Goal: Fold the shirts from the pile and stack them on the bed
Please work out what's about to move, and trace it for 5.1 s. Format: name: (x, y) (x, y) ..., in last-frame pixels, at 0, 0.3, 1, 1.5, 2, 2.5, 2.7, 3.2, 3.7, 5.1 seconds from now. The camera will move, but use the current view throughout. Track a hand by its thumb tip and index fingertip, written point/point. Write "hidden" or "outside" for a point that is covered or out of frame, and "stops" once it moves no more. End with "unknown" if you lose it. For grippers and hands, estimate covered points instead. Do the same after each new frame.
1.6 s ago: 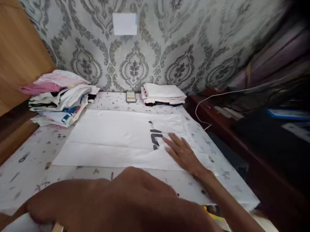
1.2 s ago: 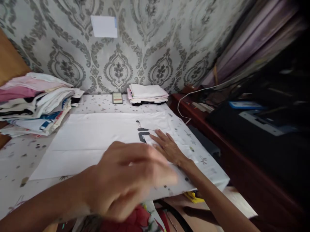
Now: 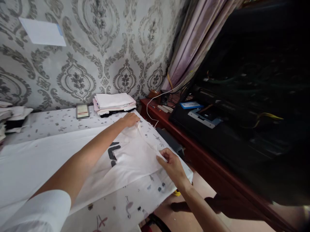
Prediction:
white shirt with black lettering: (92, 169) (79, 173) (49, 187) (54, 185) (40, 190) (32, 199) (34, 197) (34, 199) (29, 203) (25, 205)
left hand: (134, 123)/(137, 124) (125, 120)/(128, 118) (93, 125)/(88, 125) (107, 117)/(104, 115) (95, 122)/(93, 121) (99, 134)/(98, 130) (103, 130)/(101, 130) (98, 120)/(103, 127) (103, 137)/(101, 130) (98, 134)/(101, 139)
right hand: (156, 155)/(161, 157) (143, 157)/(147, 156) (91, 184)/(92, 185) (123, 138)/(130, 138) (95, 146)/(107, 145) (98, 140)/(110, 138) (105, 139)/(115, 138) (101, 142)/(112, 140) (89, 152)/(101, 150) (87, 156)/(97, 155)

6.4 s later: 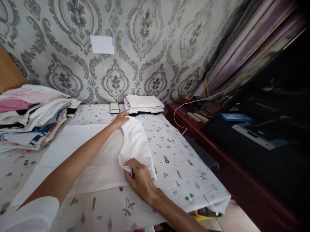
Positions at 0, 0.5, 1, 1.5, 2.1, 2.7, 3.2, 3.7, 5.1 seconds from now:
left hand: (129, 120)/(128, 118) (132, 126)/(130, 123) (136, 119)/(137, 117) (145, 115)/(144, 112) (123, 125)/(123, 123) (139, 121)/(137, 125) (128, 136)/(128, 134) (126, 143)/(130, 143) (139, 130)/(141, 124)
right hand: (128, 169)/(123, 169) (128, 170)/(124, 171) (148, 151)/(150, 152) (170, 143)/(171, 142) (119, 176)/(113, 168) (129, 133)/(132, 126) (136, 133)/(135, 131) (136, 130)/(138, 129) (112, 174)/(110, 158)

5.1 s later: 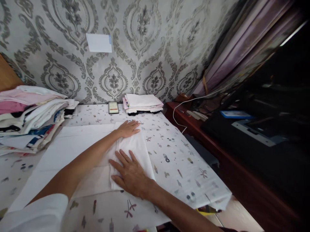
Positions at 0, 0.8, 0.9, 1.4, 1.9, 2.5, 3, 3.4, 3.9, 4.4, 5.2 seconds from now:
white shirt with black lettering: (102, 164) (103, 161) (103, 161) (118, 158) (122, 157) (120, 158) (125, 158) (110, 154) (100, 158) stops
left hand: (139, 130)/(140, 125) (127, 127)/(127, 124) (127, 128)/(126, 126) (140, 124)/(141, 123) (137, 121)/(138, 120) (140, 126)/(140, 121) (145, 126)/(148, 127) (127, 112)/(132, 115) (104, 125)/(107, 126) (114, 124)/(116, 123) (104, 146)/(101, 143)
right hand: (112, 177)/(110, 160) (145, 168)/(151, 173) (145, 166)/(153, 175) (165, 161)/(175, 171) (167, 167)/(169, 158) (160, 175)/(162, 162) (166, 170)/(168, 173) (149, 172)/(151, 176) (108, 188)/(100, 190) (117, 180)/(114, 170) (130, 188)/(127, 173)

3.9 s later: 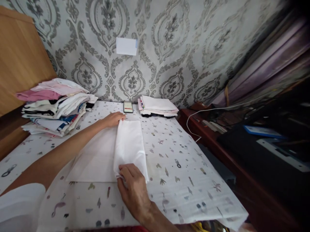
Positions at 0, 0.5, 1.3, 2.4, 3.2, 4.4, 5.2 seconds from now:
white shirt with black lettering: (116, 150) (114, 152) (117, 151) (115, 143) (117, 153) (114, 149) (107, 154)
left hand: (121, 120)/(123, 122) (129, 121)/(131, 121) (120, 139)/(117, 137) (135, 152)/(138, 145) (143, 128)/(145, 125) (110, 114)/(113, 114) (125, 130)/(129, 126)
right hand: (123, 177)/(117, 177) (134, 171)/(132, 163) (141, 182)/(140, 168) (148, 184)/(139, 181) (144, 178)/(146, 183) (120, 185)/(112, 179) (98, 186)/(98, 166)

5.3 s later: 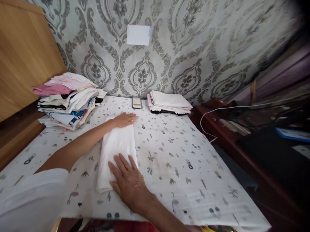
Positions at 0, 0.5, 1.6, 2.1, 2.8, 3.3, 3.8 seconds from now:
white shirt with black lettering: (116, 150) (118, 153) (143, 152) (153, 158) (177, 123) (178, 91) (174, 95)
left hand: (134, 121)/(137, 118) (126, 117)/(123, 118) (126, 118)/(124, 118) (129, 123)/(124, 122) (145, 115)/(143, 108) (162, 92)/(159, 87) (159, 96)/(158, 94)
right hand: (110, 182)/(108, 164) (127, 176)/(125, 163) (159, 157)/(162, 158) (169, 155)/(168, 154) (191, 127)/(187, 127) (195, 91)/(196, 91) (168, 96)/(169, 94)

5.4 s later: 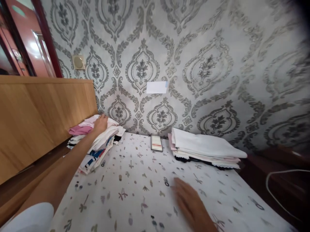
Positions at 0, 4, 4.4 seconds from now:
white shirt with orange print: (108, 121) (168, 212) (158, 195)
left hand: (106, 122)/(110, 120) outside (135, 196)/(133, 180)
right hand: (177, 196)/(171, 187) (184, 219)/(178, 226) (247, 225)/(232, 221)

